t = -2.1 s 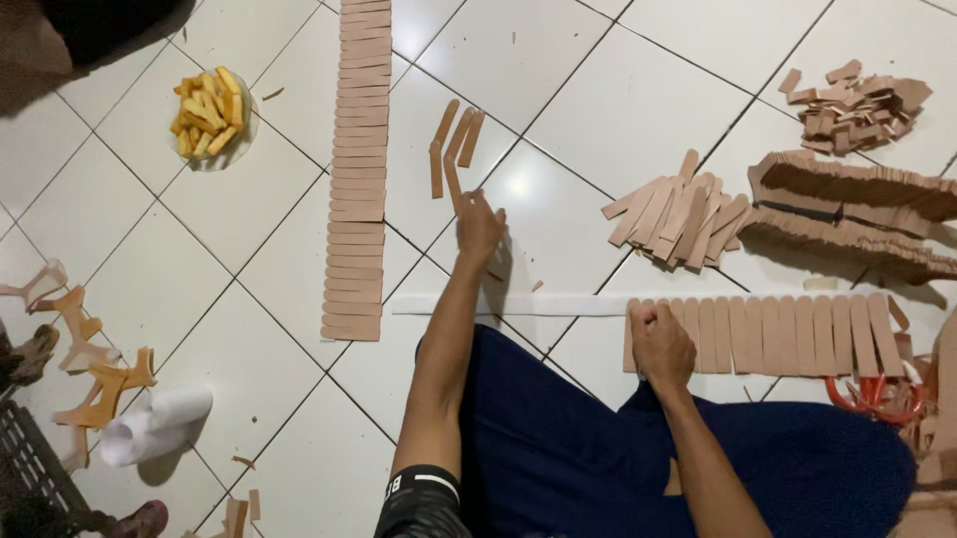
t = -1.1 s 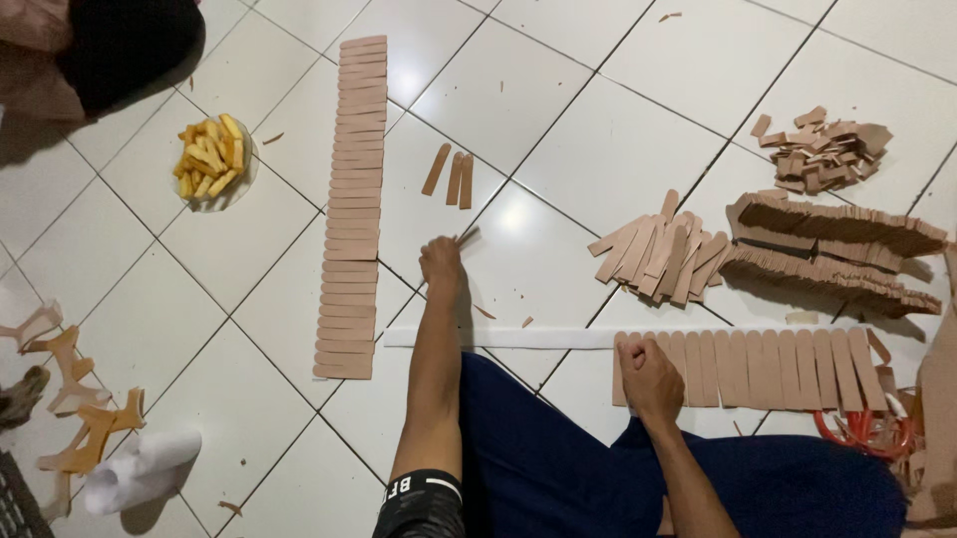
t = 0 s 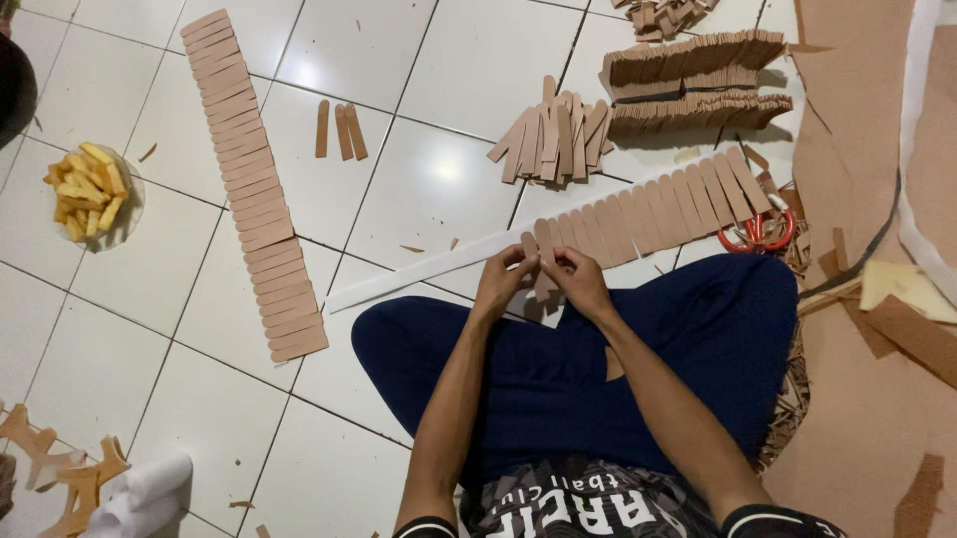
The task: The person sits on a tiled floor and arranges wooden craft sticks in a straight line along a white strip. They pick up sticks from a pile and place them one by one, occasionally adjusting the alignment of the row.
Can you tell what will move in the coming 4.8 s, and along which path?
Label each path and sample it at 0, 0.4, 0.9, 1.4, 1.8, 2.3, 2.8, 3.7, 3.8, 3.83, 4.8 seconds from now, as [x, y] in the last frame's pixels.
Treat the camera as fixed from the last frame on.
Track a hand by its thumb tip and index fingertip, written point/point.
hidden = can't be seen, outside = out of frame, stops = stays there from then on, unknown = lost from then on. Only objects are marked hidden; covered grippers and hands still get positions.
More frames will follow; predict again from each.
tan rounded craft stick: [356, 131] [356, 131] [356, 131] [356, 131] [358, 137] [422, 176] [542, 263] [581, 255] [580, 258] [580, 258] [569, 254]
tan rounded craft stick: [321, 129] [321, 129] [321, 129] [321, 129] [333, 131] [410, 175] [538, 260] [471, 200] [448, 179] stops
tan rounded craft stick: [344, 131] [344, 131] [344, 131] [344, 131] [347, 137] [420, 180] [539, 261] [475, 198] [458, 182] [455, 182] [455, 193]
left hand: [535, 259]/[537, 251] [526, 259]/[515, 247] [528, 257]/[517, 239] [387, 164]/[344, 154] [379, 153]/[334, 142] [422, 192]/[405, 158] [538, 276]/[542, 266] [483, 214]/[465, 191] [464, 205]/[428, 177] [465, 210]/[432, 182] [514, 264]/[520, 246]
right hand: [541, 262]/[538, 258] [550, 257]/[556, 253] [560, 236]/[570, 230] [561, 261]/[569, 255] [563, 273]/[574, 269] [551, 258]/[559, 253] [549, 259]/[553, 270] [560, 245]/[563, 259] [561, 248]/[565, 254] [561, 247]/[565, 251] [561, 260]/[564, 257]

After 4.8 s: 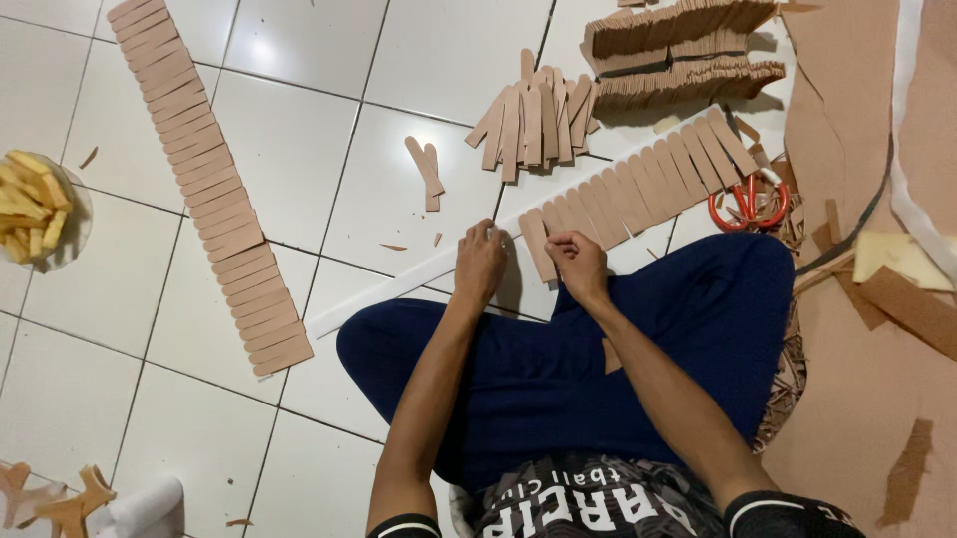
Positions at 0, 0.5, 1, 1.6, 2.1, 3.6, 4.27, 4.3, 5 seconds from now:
tan rounded craft stick: [555, 236] [556, 230] [554, 232] [519, 253] stops
tan rounded craft stick: [423, 164] [423, 164] [423, 164] [423, 164] [423, 164] [423, 164] [417, 158] [419, 158] [405, 198]
tan rounded craft stick: [432, 179] [432, 179] [432, 179] [432, 179] [432, 179] [432, 179] [427, 166] [428, 167] [561, 221]
left hand: [498, 249]/[504, 231] [493, 243]/[501, 226] [494, 236]/[504, 223] [496, 258]/[501, 237] [495, 258]/[500, 240] [503, 257]/[510, 224] [432, 182]/[413, 175] [430, 180]/[414, 175] [459, 216]/[424, 200]
right hand: [547, 243]/[549, 239] [548, 238]/[553, 235] [547, 241]/[551, 236] [527, 250]/[530, 246] [527, 251]/[531, 246] [528, 249]/[533, 246] [506, 230]/[523, 231] [506, 230]/[523, 232] [556, 219]/[555, 215]

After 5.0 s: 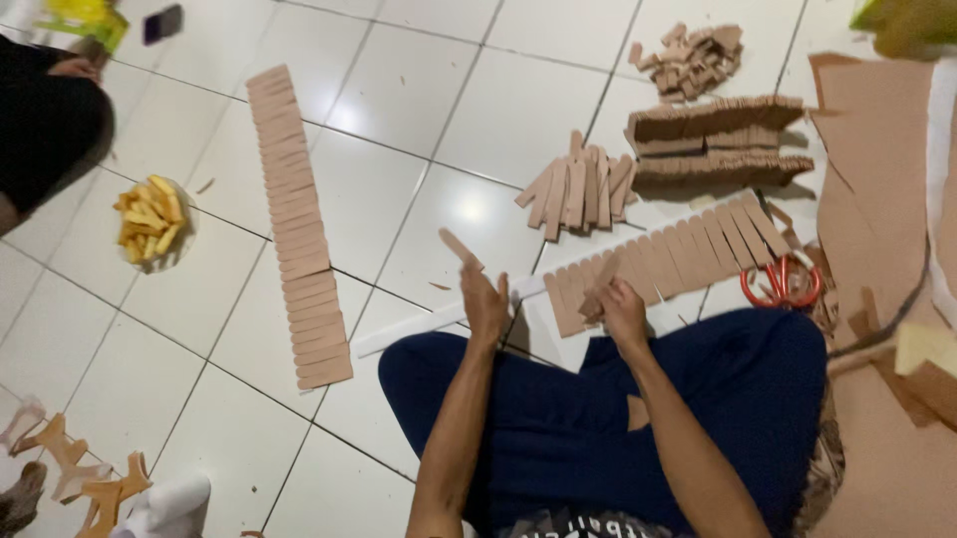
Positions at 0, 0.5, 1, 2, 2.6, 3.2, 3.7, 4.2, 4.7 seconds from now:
tan rounded craft stick: [600, 285] [590, 254] [631, 235] [565, 319] [575, 317] stops
left hand: [505, 270]/[475, 253] [541, 293]/[545, 276] [543, 295]/[545, 266] [558, 291]/[554, 287] [560, 287]/[560, 286] [573, 297]/[568, 298] stops
right hand: [595, 283]/[594, 279] [592, 263]/[600, 259] [638, 246]/[642, 245] [563, 312]/[560, 300] [570, 300]/[565, 294] [572, 303]/[576, 295] stops

